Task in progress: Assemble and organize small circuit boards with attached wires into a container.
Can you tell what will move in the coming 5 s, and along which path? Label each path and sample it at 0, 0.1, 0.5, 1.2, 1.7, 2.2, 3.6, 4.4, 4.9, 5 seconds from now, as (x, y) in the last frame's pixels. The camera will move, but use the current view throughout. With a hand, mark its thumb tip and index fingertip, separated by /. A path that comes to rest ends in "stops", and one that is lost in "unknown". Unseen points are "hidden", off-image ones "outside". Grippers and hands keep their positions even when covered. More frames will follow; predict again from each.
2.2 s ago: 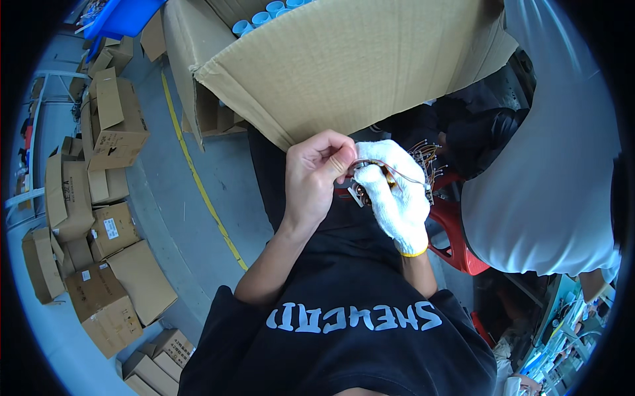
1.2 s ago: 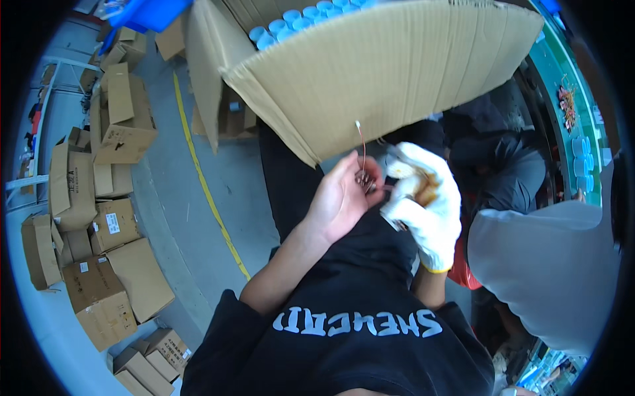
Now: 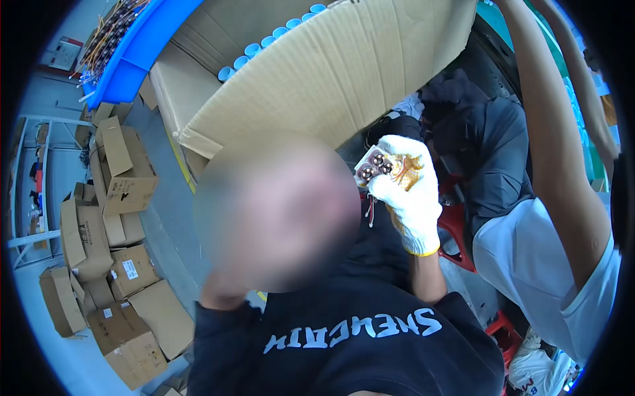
small round circuit boards with red and white wires: (375, 167) (375, 176) (350, 190) (350, 203) (361, 213) (367, 257) (255, 281) (232, 240) (244, 239) (243, 242)
left hand: (344, 185)/(333, 173) (357, 177)/(349, 167) (352, 179)/(347, 180) (348, 201)/(346, 189) (349, 204)/(355, 195) (359, 240)/(359, 243) (190, 247)/(200, 249) (196, 249)/(205, 226) (230, 244)/(234, 240) (228, 241)/(235, 238)
right hand: (373, 183)/(387, 138) (371, 194)/(384, 152) (360, 188)/(359, 169) (359, 196)/(355, 194) (369, 195)/(359, 201) (373, 257)/(378, 253) (269, 247)/(262, 241) (253, 216)/(243, 221) (248, 243)/(241, 225) (250, 244)/(242, 230)

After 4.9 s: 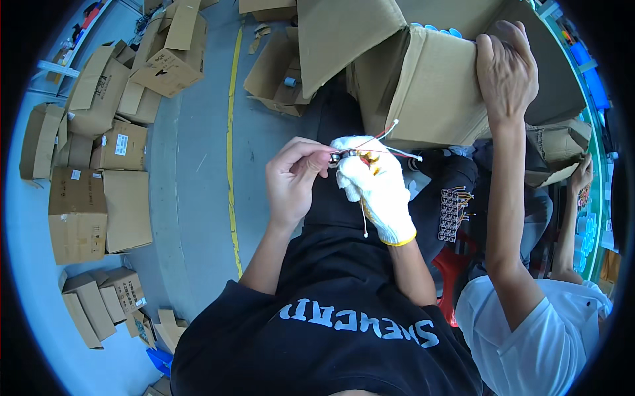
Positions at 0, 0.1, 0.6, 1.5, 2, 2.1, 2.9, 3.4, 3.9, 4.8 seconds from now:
small round circuit boards with red and white wires: (342, 157) (339, 160) (352, 154) (330, 155) (347, 159) (356, 163) outside hidden hidden hidden
panel of round circuit boards with wires: (452, 213) (452, 213) (452, 213) (452, 213) (452, 213) (452, 213) (451, 205) (453, 206) (466, 194) (463, 197)
left hand: (329, 152)/(330, 152) (328, 148)/(332, 151) (341, 155)/(335, 155) (299, 134)/(329, 121) (323, 138)/(348, 132) (338, 141)/(361, 139) outside unknown
right hand: (345, 163)/(342, 143) (347, 165)/(340, 149) (359, 158)/(345, 147) (328, 164)/(332, 140) (346, 177)/(355, 127) (357, 186)/(372, 135) (444, 213)/(470, 210) (444, 216)/(464, 212) (457, 204)/(476, 196) (479, 211)/(461, 183)

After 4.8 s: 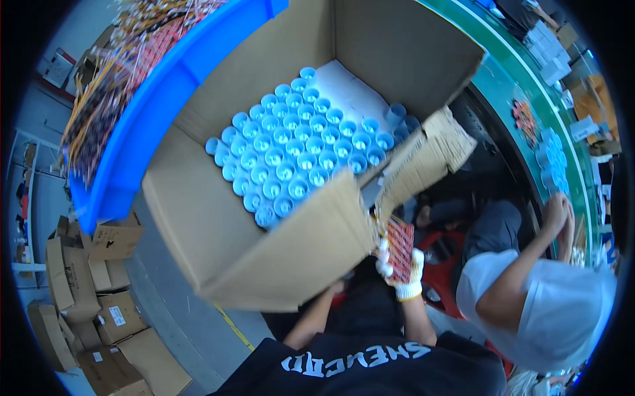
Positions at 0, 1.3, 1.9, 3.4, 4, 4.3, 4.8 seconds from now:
panel of round circuit boards with wires: (399, 249) (394, 134) (389, 129) (425, 175) (390, 279) (404, 289) (408, 288)
large torn cardboard box of blue cups: hidden (307, 134) (297, 167) (296, 190) (303, 182) stops
right hand: (420, 254)/(390, 238) (391, 151)/(401, 116) (375, 141)/(387, 116) (416, 177)/(426, 146) (386, 287)/(410, 263) (416, 290)/(423, 265) (408, 279)/(406, 261)

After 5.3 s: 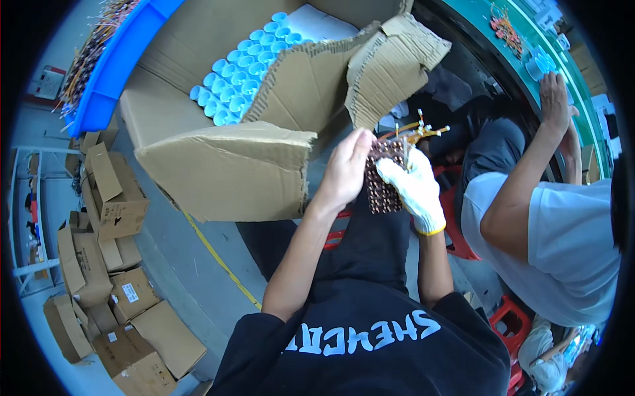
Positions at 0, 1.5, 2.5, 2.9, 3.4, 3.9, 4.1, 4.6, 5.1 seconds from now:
panel of round circuit boards with wires: (385, 175) (397, 208) hidden hidden (396, 202) (400, 198) (403, 183) (376, 210) (375, 193)
strip of round circuit boards with orange wires: hidden (367, 177) (354, 212) (316, 216) (73, 47) outside hidden hidden hidden
left hand: (368, 132)/(373, 148) (374, 168)/(378, 168) (356, 215)/(348, 204) (292, 185)/(319, 185) unknown
right hand: (378, 162)/(376, 153) (387, 190)/(407, 182) (358, 210)/(360, 194) (315, 225)/(318, 181) (399, 177)/(422, 158) (389, 190)/(404, 179) (396, 178)/(401, 168) (378, 198)/(379, 173) (380, 194)/(383, 167)

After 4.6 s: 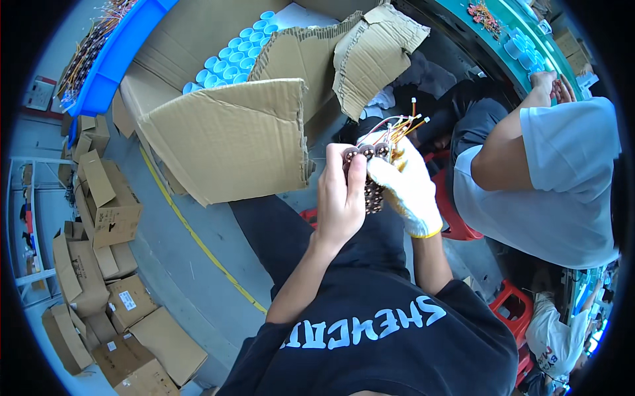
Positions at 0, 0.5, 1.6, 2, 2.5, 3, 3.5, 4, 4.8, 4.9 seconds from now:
panel of round circuit boards with wires: (369, 176) (367, 160) (387, 176) (387, 174) (383, 167) stops
strip of round circuit boards with orange wires: hidden hidden (362, 171) (354, 168) (352, 162) (353, 159) (326, 185) (359, 153) (344, 167) (347, 176)
left hand: (360, 157)/(357, 154) (344, 124)/(345, 131) (356, 148)/(362, 148) (350, 154)/(360, 142) (344, 162)/(337, 151) (303, 185)/(288, 169) (317, 181)/(315, 182) (301, 195)/(297, 184) (326, 164)/(338, 171) (332, 169)/(343, 176)
right hand: (370, 163)/(369, 142) (371, 161)/(372, 138) (387, 169)/(394, 155) (386, 173)/(398, 153) (378, 171)/(387, 142) (355, 166)/(346, 151) (331, 186)/(324, 177) (360, 162)/(354, 148) (344, 180)/(345, 154) (344, 184)/(345, 159)

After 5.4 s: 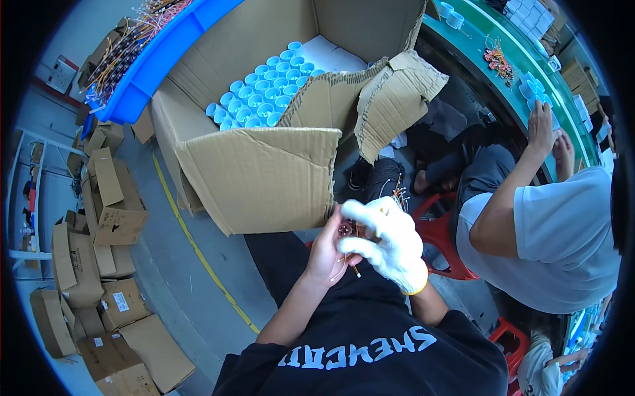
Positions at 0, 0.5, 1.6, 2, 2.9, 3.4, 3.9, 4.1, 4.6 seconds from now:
panel of round circuit boards with wires: (399, 198) (388, 206) (389, 232) (404, 222) hidden hidden hidden hidden hidden
strip of round circuit boards with orange wires: (347, 233) (140, 4) hidden hidden hidden hidden hidden hidden hidden
strip of round circuit boards with orange wires: hidden hidden hidden (367, 209) (362, 220) (348, 222) (365, 210) (368, 206) (361, 215)
left hand: (335, 207)/(356, 217) outside (389, 210)/(384, 211) (377, 202)/(377, 208) (341, 222)/(340, 212) (330, 225)/(335, 222) (312, 226)/(313, 217) (324, 219)/(324, 210) (352, 209)/(356, 211)
right hand: (354, 235)/(360, 207) (382, 220)/(405, 196) (376, 253)/(395, 196) (388, 238)/(409, 195) (368, 231)/(368, 207) (342, 229)/(336, 213) (365, 215)/(357, 200) (370, 211)/(363, 195) (379, 211)/(368, 195)

